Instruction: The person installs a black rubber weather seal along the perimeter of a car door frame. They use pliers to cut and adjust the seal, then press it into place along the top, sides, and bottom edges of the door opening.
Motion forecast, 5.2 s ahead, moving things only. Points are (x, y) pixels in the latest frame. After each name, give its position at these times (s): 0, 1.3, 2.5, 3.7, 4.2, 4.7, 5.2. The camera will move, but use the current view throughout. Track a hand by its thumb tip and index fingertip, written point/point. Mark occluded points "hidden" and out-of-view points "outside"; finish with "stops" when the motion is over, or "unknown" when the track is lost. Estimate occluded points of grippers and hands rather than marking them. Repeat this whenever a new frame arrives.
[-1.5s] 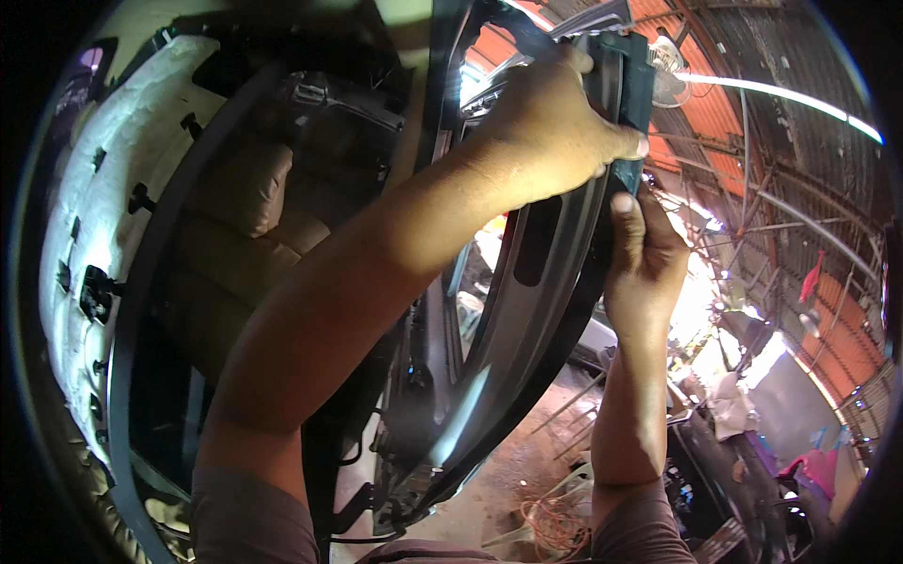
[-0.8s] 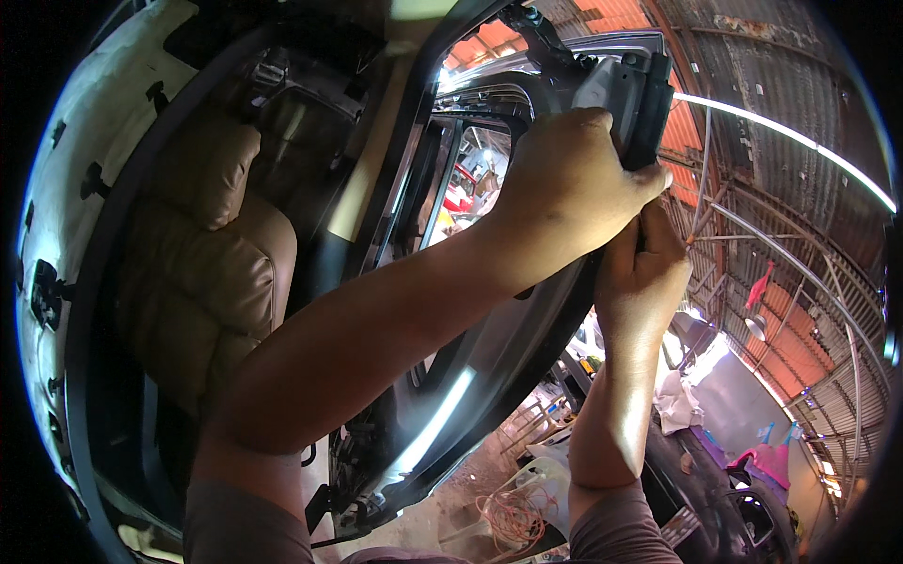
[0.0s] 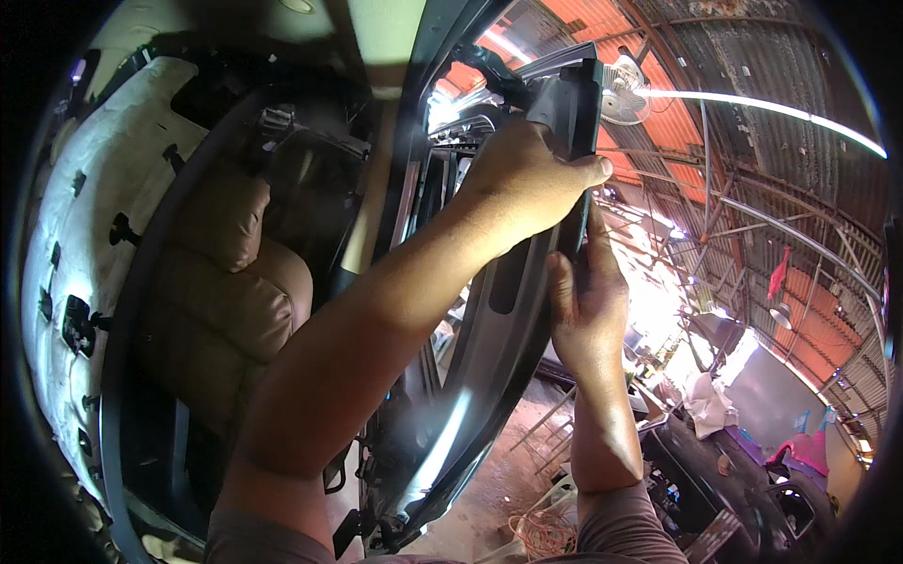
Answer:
black rubber weather seal: (550, 317) (509, 279) (424, 315) (379, 262) (444, 261) (542, 285) (564, 277)
left hand: (600, 173)/(570, 171) (548, 168)/(499, 147) (518, 168)/(450, 146) (551, 31)/(513, 26) (537, 30)/(519, 44) (545, 88)/(541, 86) (561, 78)/(555, 87)
right hand: (552, 251)/(595, 197) (548, 22)/(531, 8) (538, 13)/outside (536, 13)/outside (550, 40)/outside (586, 64)/(565, 27) (601, 67)/(571, 26)

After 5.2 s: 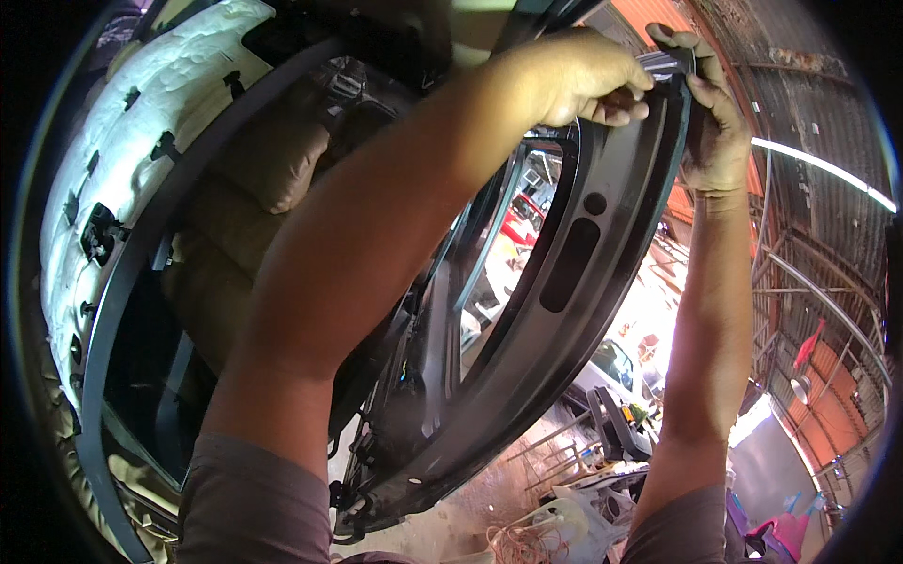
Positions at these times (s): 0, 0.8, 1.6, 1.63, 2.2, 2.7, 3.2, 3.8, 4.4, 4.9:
black rubber weather seal: (624, 289) (610, 290) (513, 303) (508, 302) (464, 368) (416, 320) (355, 346) (334, 424) (331, 415) (379, 417)
left hand: (654, 81)/(646, 89) (646, 101)/(629, 96) (527, 348)/(508, 315) (520, 348)/(503, 315) (489, 403)/(455, 373) (445, 458)/(422, 417) (426, 476)/(419, 449) (420, 510)/(410, 493) (410, 494)/(387, 491) (424, 492)/(405, 488)
right hand: (696, 76)/(670, 30) (691, 69)/(672, 22) (646, 313)/(666, 274) (653, 315)/(673, 281) (497, 235)/(482, 164) (548, 484)/(564, 445) outside/(347, 559) outside outside (447, 513)/(440, 487)

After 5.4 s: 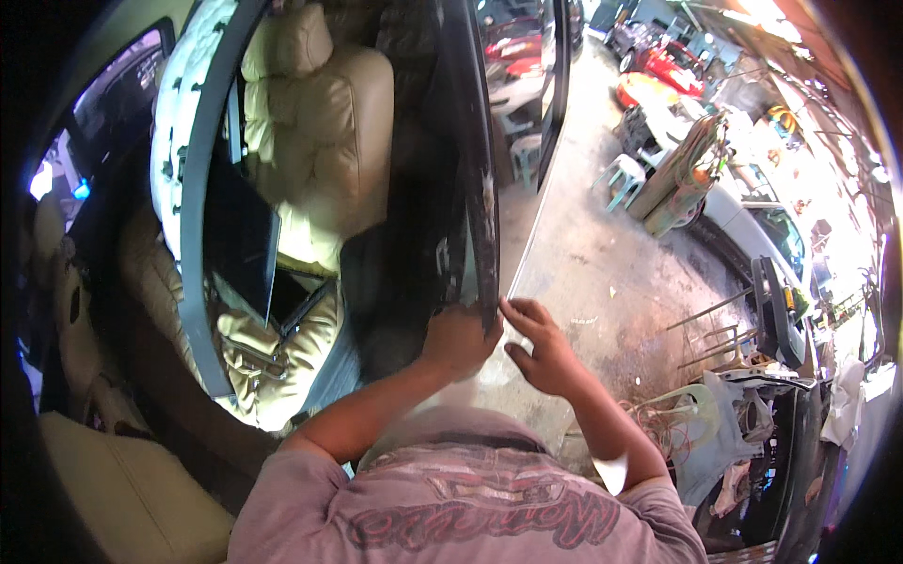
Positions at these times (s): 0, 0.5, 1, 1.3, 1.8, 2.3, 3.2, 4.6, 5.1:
black rubber weather seal: (484, 197) (496, 131) (514, 119) (522, 107) (461, 189) (456, 204) (482, 186) (485, 181) (488, 206)
left hand: (500, 318)/(485, 318) (505, 310)/(479, 318) (516, 314)/(485, 310) (516, 282)/(497, 272) (501, 279)/(475, 288) (489, 290)/(471, 279) (487, 302)/(476, 285) (460, 287)/(465, 291) (460, 286)/(481, 287)
right hand: (512, 349)/(501, 300) (507, 347)/(507, 297) (485, 345)/(509, 329) (483, 337)/(512, 322) (475, 345)/(503, 315) (458, 354)/(493, 325) (452, 350)/(481, 316) (460, 355)/(502, 320) (470, 358)/(507, 344)

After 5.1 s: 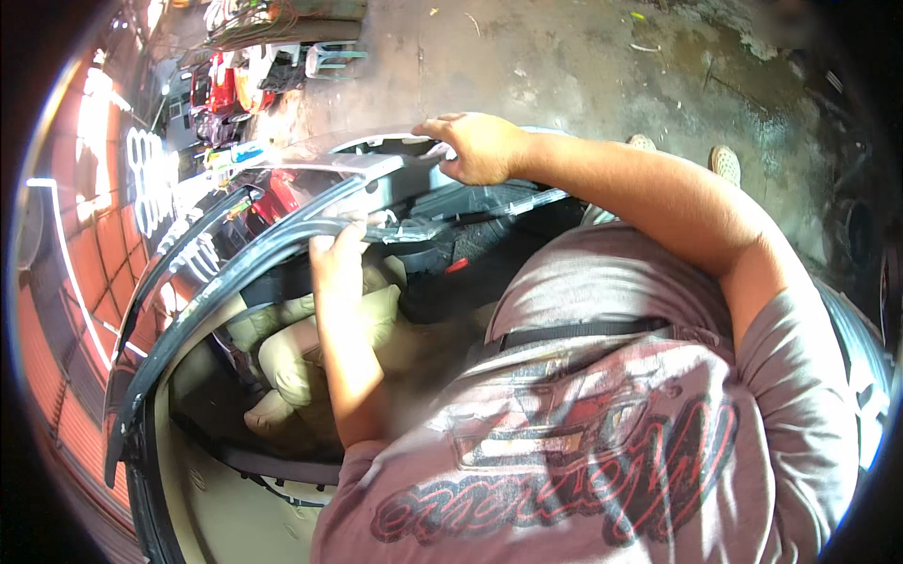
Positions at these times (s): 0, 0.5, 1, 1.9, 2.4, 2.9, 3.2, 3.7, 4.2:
black rubber weather seal: (261, 254) (253, 264) (256, 261) (258, 258) (258, 261) (231, 282) stops
left hand: (359, 225)/(358, 200) (353, 219)/(342, 188) (355, 224)/(342, 190) (354, 222)/(348, 215) (358, 221)/(353, 211) (330, 244)/(332, 229) (267, 245)/(273, 225) (280, 218)/(279, 202) (304, 197)/(291, 188)
right hand: (447, 171)/(415, 134) (399, 188)/(363, 155) (373, 193)/(357, 163) (356, 207)/(360, 174) (357, 197)/(357, 174) (365, 184)/(364, 171) (365, 190)/(363, 177) (367, 188)/(364, 172) (388, 158)/(376, 151)

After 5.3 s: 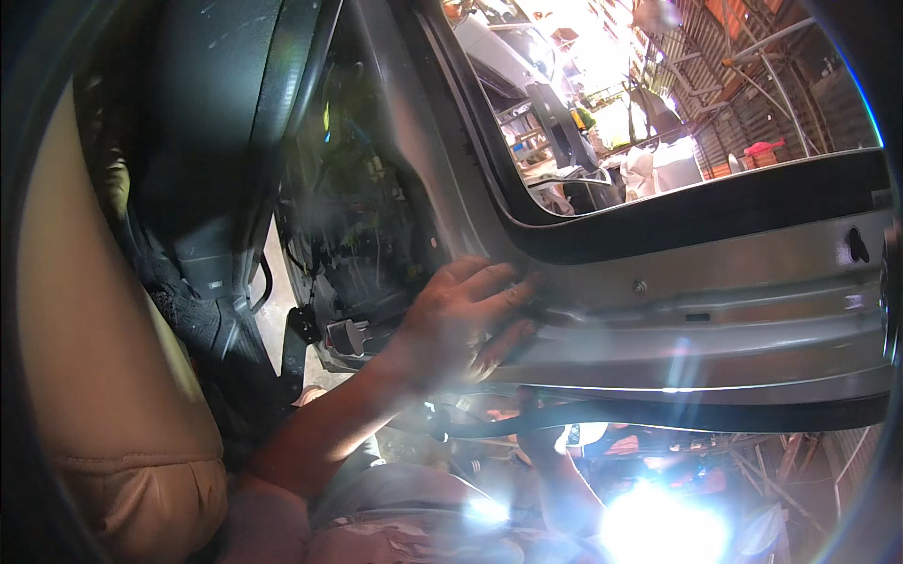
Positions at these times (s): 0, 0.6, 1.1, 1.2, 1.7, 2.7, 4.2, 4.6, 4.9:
black rubber weather seal: (677, 415) (677, 415) (677, 415) (677, 415) (677, 415) (677, 415) (590, 398) (641, 407) (618, 416)
left hand: (518, 324)/(536, 274) (459, 233)/(491, 175) (516, 269)/(546, 207) (521, 266)/(538, 209) (555, 251)/(552, 212) (541, 185)/(512, 181) (359, 362)/(337, 303) (504, 382)/(454, 420) (488, 383)/(441, 421)
right hand: (507, 394)/(513, 383) (519, 397)/(526, 383) (516, 396)/(524, 380) (512, 393)/(521, 376) (505, 384)/(515, 365) (484, 382)/(494, 358) (436, 438)/(436, 409) (468, 406)/(467, 386) (461, 405)/(463, 384)

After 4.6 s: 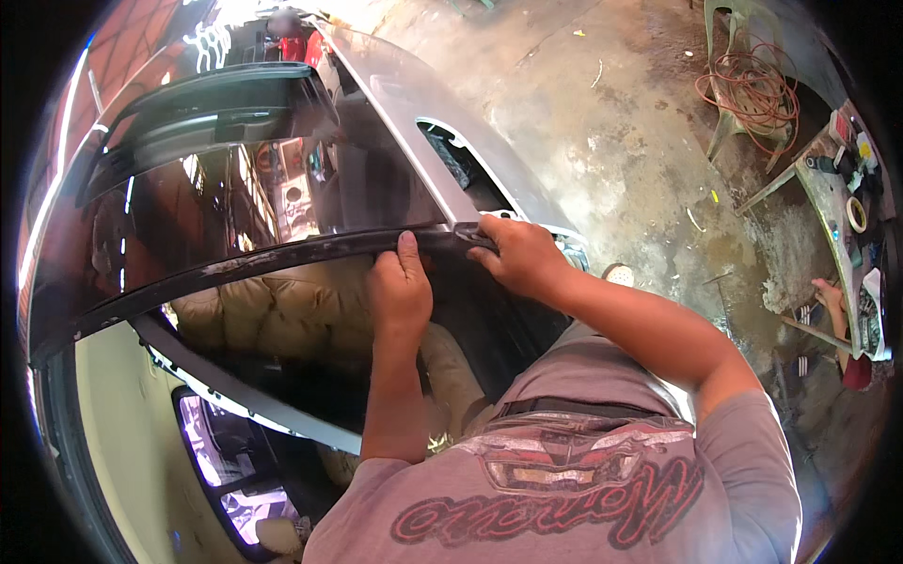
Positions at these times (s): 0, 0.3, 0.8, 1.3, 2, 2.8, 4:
black rubber weather seal: (303, 251) (315, 256) (362, 263) (364, 286) (363, 281) (321, 278) (279, 238)
left hand: (405, 231)/(408, 262) (415, 233)/(433, 265) (480, 255)/(476, 266) (479, 261)/(482, 278) (469, 248)/(476, 271) (474, 254)/(454, 261) (454, 236)/(435, 219)
right hand: (475, 253)/(487, 235) (476, 253)/(485, 233) (491, 258)/(486, 219) (494, 257)/(486, 226) (489, 252)/(489, 228) (508, 220)/(489, 197) (497, 228)/(456, 162)

